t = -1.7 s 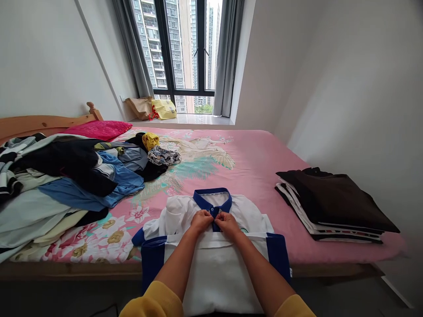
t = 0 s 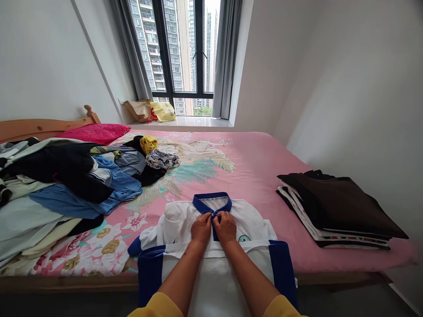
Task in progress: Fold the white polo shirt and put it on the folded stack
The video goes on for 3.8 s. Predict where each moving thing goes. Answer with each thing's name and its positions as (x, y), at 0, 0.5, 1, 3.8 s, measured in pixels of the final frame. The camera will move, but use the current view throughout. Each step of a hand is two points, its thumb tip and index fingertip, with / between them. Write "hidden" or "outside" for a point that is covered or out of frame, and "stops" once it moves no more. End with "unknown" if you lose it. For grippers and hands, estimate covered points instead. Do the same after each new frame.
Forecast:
white polo shirt with blue trim: (213, 257) (214, 256) (214, 256) (211, 244)

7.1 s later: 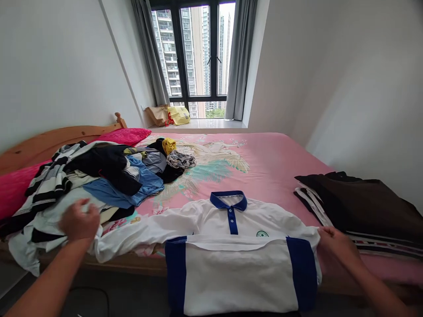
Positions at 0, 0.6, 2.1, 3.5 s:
white polo shirt with blue trim: (237, 254) (232, 242) (231, 242) (240, 216)
left hand: (112, 201)/(111, 197) (191, 199)/(191, 202) (226, 209)/(230, 202) (179, 157)/(175, 161)
right hand: (315, 226)/(315, 231) (263, 201)/(262, 198) (236, 207)/(232, 208) (308, 151)/(310, 151)

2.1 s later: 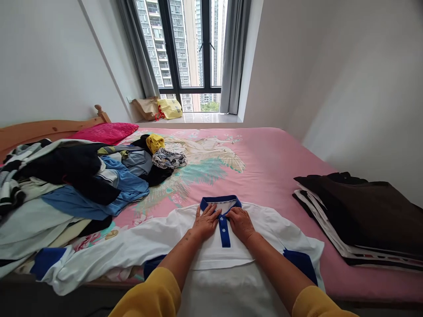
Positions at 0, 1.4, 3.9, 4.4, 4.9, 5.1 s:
white polo shirt with blue trim: (225, 259) (234, 249) (248, 245) (250, 270) (241, 265) (238, 262)
left hand: (219, 219)/(223, 210) (151, 168)/(148, 171) (178, 314)/(174, 305) outside outside outside
right hand: (230, 217)/(226, 217) (324, 158)/(324, 158) outside outside outside outside

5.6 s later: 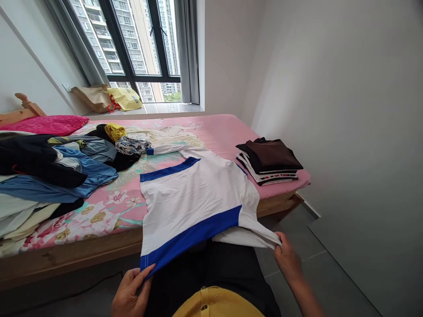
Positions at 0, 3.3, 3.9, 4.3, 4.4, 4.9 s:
white polo shirt with blue trim: (193, 195) hidden (172, 155) (180, 177) (180, 184) (184, 182)

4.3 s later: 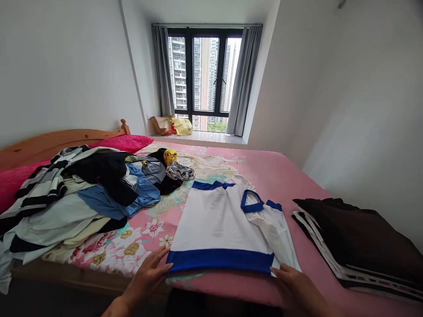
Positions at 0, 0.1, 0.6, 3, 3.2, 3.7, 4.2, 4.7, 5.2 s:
white polo shirt with blue trim: (225, 225) (225, 235) (231, 235) (195, 226) (204, 222) (209, 222) (206, 221) (202, 227) (200, 226)
left hand: (165, 270)/(175, 264) (160, 287)/(172, 281) (186, 252)/(192, 246) unknown

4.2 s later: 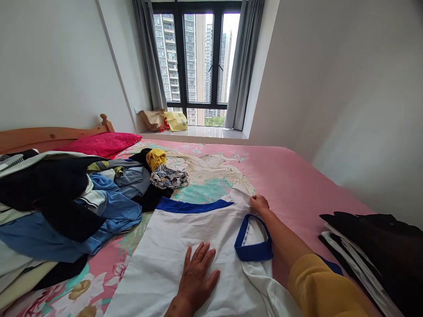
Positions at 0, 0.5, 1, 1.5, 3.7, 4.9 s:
white polo shirt with blue trim: (202, 257) (195, 275) (192, 270) (201, 265) (219, 238) (232, 287)
left hand: (215, 271)/(216, 250) (212, 270)/(209, 246) (211, 272)/(214, 247) (215, 269)/(215, 246) unknown
right hand: (249, 196)/(250, 196) (233, 315)/outside (228, 236)/(236, 239) unknown

